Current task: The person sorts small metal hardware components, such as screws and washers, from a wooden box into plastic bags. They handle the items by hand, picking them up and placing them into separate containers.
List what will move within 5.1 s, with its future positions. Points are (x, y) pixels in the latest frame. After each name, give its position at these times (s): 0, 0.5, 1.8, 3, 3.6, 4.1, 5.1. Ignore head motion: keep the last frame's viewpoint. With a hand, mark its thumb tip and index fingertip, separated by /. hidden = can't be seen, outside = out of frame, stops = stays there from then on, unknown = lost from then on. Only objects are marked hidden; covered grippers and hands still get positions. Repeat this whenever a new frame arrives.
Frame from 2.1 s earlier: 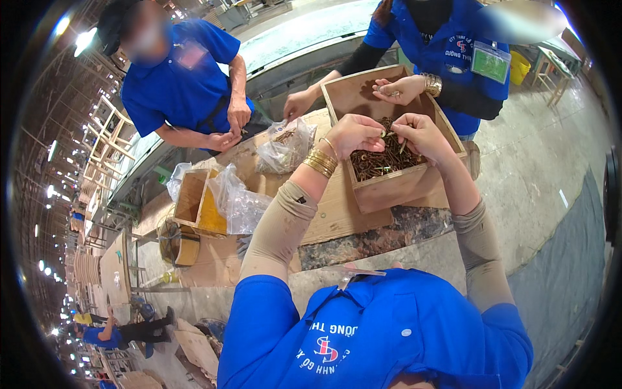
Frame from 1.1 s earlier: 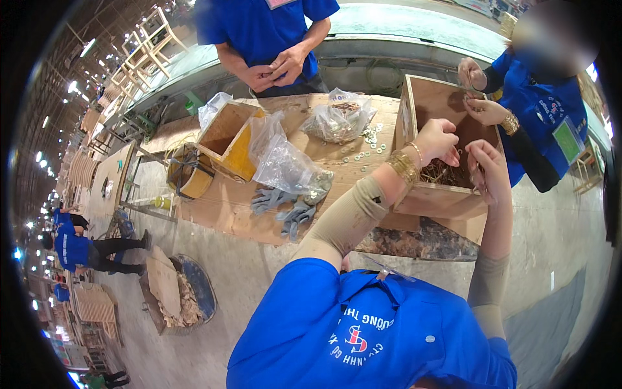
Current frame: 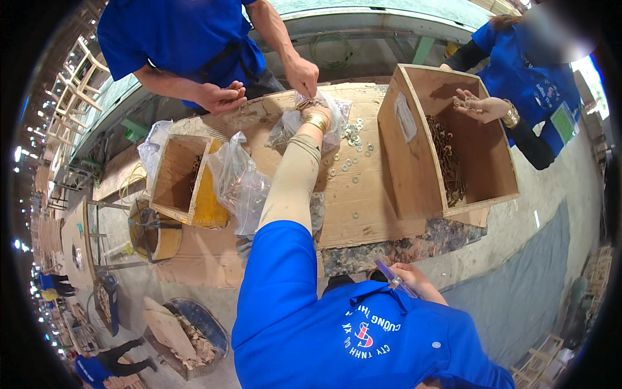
handful of brass screws: (397, 270) (397, 270) (391, 251) (405, 260) (398, 260) (429, 235) (499, 161)
handful of metal washers: hidden hidden hidden (340, 171) (345, 188) (365, 178) (419, 152)
left hand: (322, 124)/(320, 119) (319, 125)/(317, 119) (352, 142)/(352, 142) (338, 158)/(342, 157) (347, 178)/(348, 175) (412, 168)/(407, 170) (417, 147)/(417, 148)
right hand: (390, 269)/(388, 275) (392, 255)/(390, 260) (386, 238)/(386, 243) (401, 252)/(396, 248) (396, 252)/(389, 251) (451, 164)/(448, 157) (508, 151)/(504, 150)

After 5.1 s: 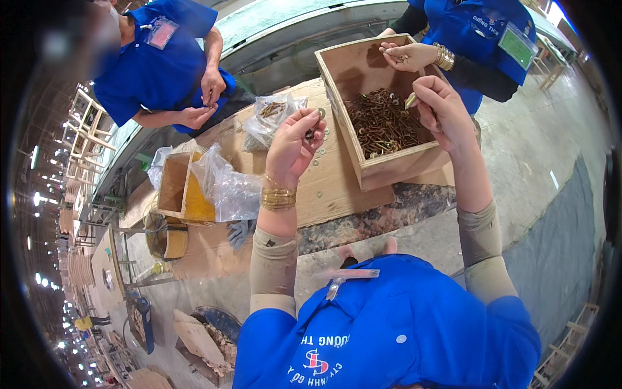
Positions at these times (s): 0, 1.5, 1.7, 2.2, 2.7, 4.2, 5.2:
handful of brass screws: (413, 100) hidden hidden (386, 118) hidden hidden (416, 122)
handful of metal washers: (317, 119) (311, 180) (309, 178) (361, 123) (388, 123) hidden hidden
left hand: (312, 115)/(314, 116) (309, 179)/(308, 173) (307, 180)/(307, 174) (357, 125)/(361, 119) (400, 130)/(404, 128) (392, 120)/(394, 117) (392, 122)/(394, 119)
right hand: (418, 87)/(416, 87) (382, 177)/(376, 183) (376, 175)/(378, 173) (395, 126)/(398, 126) (410, 141)/(414, 128) (399, 110)/(395, 100) (414, 118)/(404, 109)

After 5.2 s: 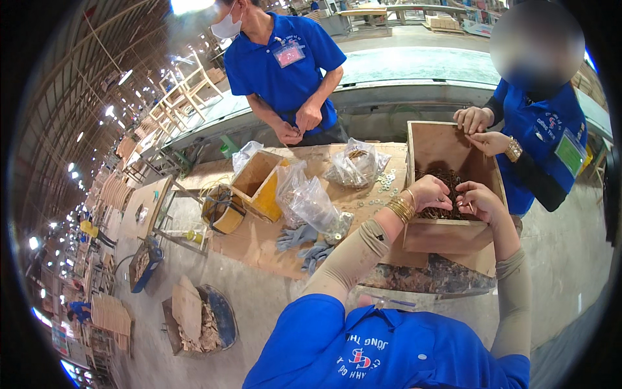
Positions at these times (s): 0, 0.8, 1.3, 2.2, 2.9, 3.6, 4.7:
handful of brass screws: (465, 201) (447, 191) (453, 182) (454, 192) (450, 181) hidden hidden
left hand: (445, 196)/(448, 194) (444, 184)/(444, 188) (443, 193)/(446, 192) (438, 190)/(443, 186) (443, 186)/(447, 190) (442, 189)/(449, 188) (345, 257)/(350, 252)
right hand: (464, 197)/(459, 188) (449, 193)/(449, 196) (455, 176)/(454, 182) (462, 189)/(458, 178) (455, 174)/(455, 172) (447, 184)/(442, 177) (355, 180)/(353, 177)

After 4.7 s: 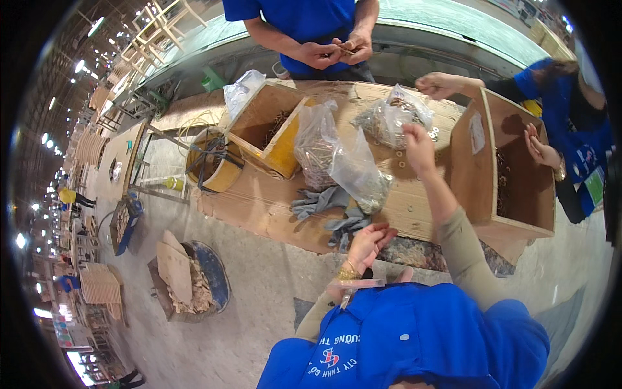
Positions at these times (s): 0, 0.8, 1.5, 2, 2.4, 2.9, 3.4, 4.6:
handful of metal washers: hidden hidden hidden (411, 207) (490, 174) (514, 183) (517, 184) hidden
few brass screws: hidden hidden hidden (430, 189) (506, 175) (526, 176) (529, 181) (528, 187)
left hand: (383, 230)/(387, 222) (370, 231)/(372, 226) (387, 237)/(386, 226) (408, 201)/(412, 198) (487, 174)/(489, 168) (515, 181)/(518, 180) (521, 180)/(523, 180) (508, 186)/(508, 181)
right hand: (404, 136)/(400, 132) (389, 98)/(386, 99) (430, 102)/(427, 100) (439, 182)/(435, 182) (511, 174)/(510, 173) (525, 180)/(523, 172) (527, 182)/(526, 180) (534, 185)/(532, 180)

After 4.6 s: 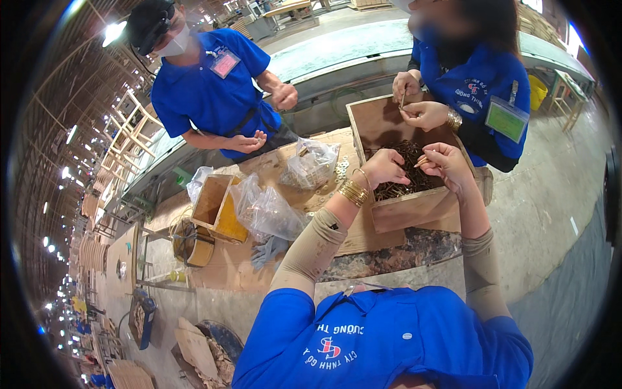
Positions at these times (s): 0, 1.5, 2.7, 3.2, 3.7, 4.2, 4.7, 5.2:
few brass screws: (423, 160) (404, 169) (355, 249) (366, 219) (375, 170) (405, 167) hidden hidden
left hand: (403, 172)/(404, 167) (401, 168)/(406, 166) (325, 198)/(321, 193) (331, 193)/(329, 190) (374, 173)/(378, 171) (403, 166)/(408, 164) (276, 176)/(279, 174) (301, 230)/(305, 226)
right hand: (428, 154)/(425, 151) (412, 171)/(407, 164) (359, 237)/(359, 233) (371, 209)/(370, 205) (381, 165)/(383, 158) (415, 169)/(411, 162) (365, 228)/(362, 226) (327, 178)/(324, 175)

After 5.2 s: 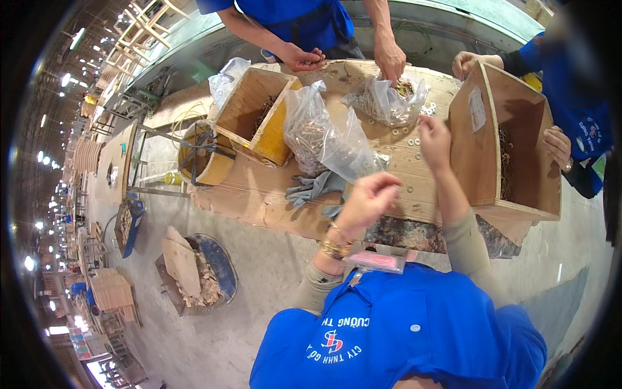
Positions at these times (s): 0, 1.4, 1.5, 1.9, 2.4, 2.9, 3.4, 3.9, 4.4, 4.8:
handful of brass screws: hidden hidden hidden hidden hidden hidden (425, 92) (425, 218) (431, 211) (435, 218)
left hand: (396, 188)/(402, 184) (395, 182)/(414, 225) (393, 155)/(417, 188) (386, 121)/(378, 112) (378, 117)/(379, 109) (410, 142)/(412, 136) (431, 139)/(429, 128) (427, 138)/(424, 134) (430, 146)/(426, 144) (427, 148)/(424, 147)
right hand: (425, 126)/(421, 120) (406, 104)/(400, 102) (407, 105)/(401, 103) (409, 110)/(403, 110) (385, 103)/(384, 103) (403, 87)/(404, 85) (428, 82)/(421, 84) (430, 211)/(425, 210) (434, 203)/(427, 198) (432, 212)/(429, 207)

